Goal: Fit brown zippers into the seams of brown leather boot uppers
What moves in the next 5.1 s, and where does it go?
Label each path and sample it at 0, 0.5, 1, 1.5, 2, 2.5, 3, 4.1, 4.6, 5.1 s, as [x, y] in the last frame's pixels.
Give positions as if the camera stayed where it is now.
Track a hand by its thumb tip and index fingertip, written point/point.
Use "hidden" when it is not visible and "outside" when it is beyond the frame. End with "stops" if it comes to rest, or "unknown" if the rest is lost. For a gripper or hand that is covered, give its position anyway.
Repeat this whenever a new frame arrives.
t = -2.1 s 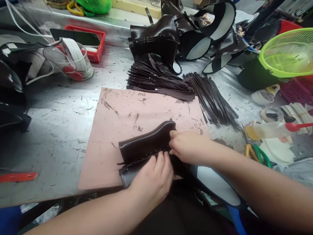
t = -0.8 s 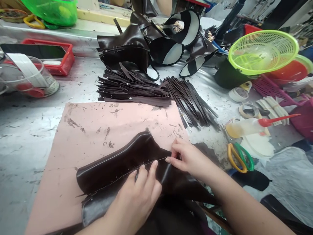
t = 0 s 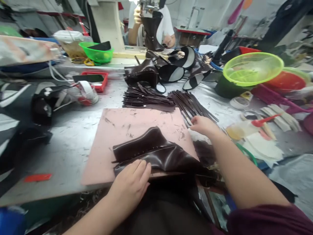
white and yellow marking pen: [187, 119] [153, 159] [146, 162] [144, 161] [144, 162] [147, 158] stops
left hand: [146, 177]/[150, 165] [138, 182]/[143, 168] [139, 183]/[142, 170] stops
right hand: [192, 128]/[191, 125] [144, 157]/[141, 160] [139, 160]/[137, 162] [139, 160]/[138, 163] [139, 160]/[139, 164] [142, 155]/[142, 160] stops

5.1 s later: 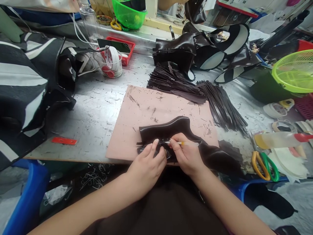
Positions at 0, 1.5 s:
brown leather boot upper: [175, 138] [178, 172]
white and yellow marking pen: [181, 143] [225, 133]
left hand: [162, 166]/[166, 154] [150, 163]/[151, 146]
right hand: [172, 139]/[170, 144] [201, 180]/[191, 161]

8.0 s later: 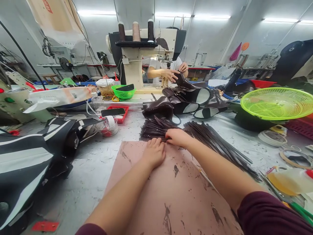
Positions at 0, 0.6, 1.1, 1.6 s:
brown zipper: hidden [173, 143] [177, 149] [157, 224]
left hand: [164, 150]/[163, 145] [165, 155]/[165, 149] [155, 146]/[153, 138] [143, 220]/[142, 226]
right hand: [167, 141]/[166, 140] [175, 129]/[175, 134] [194, 150]/[191, 152] [176, 225]/[167, 229]

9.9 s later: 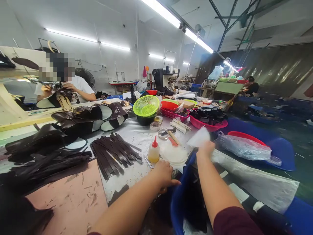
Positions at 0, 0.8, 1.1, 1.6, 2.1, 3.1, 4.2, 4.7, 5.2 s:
black-lined boot upper with white strips: [20, 212] outside outside outside outside outside outside outside outside
white half-round toe reinforcement: [199, 138] outside outside outside outside outside hidden hidden hidden
left hand: [181, 185]/[170, 171] outside outside outside outside outside outside outside outside
right hand: [186, 138]/[187, 136] outside outside outside outside outside [148, 158]/[145, 144] unknown

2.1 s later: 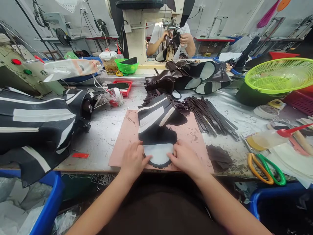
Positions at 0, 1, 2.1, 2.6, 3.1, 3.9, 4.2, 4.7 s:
black-lined boot upper with white strips: [159, 126] [155, 133] [136, 138] [134, 136] [133, 137] [134, 139] stops
white half-round toe reinforcement: [158, 153] [154, 163] [134, 162] [131, 159] [132, 160] [133, 163] stops
glue bottle with red nozzle: [265, 140] [265, 140] [300, 124] hidden hidden [178, 110] [177, 110] [175, 109]
left hand: [149, 154]/[145, 156] [165, 140]/[168, 134] [153, 152]/[156, 133] [151, 154]/[156, 131] stops
right hand: [170, 153]/[174, 156] [163, 171]/[156, 154] outside unknown

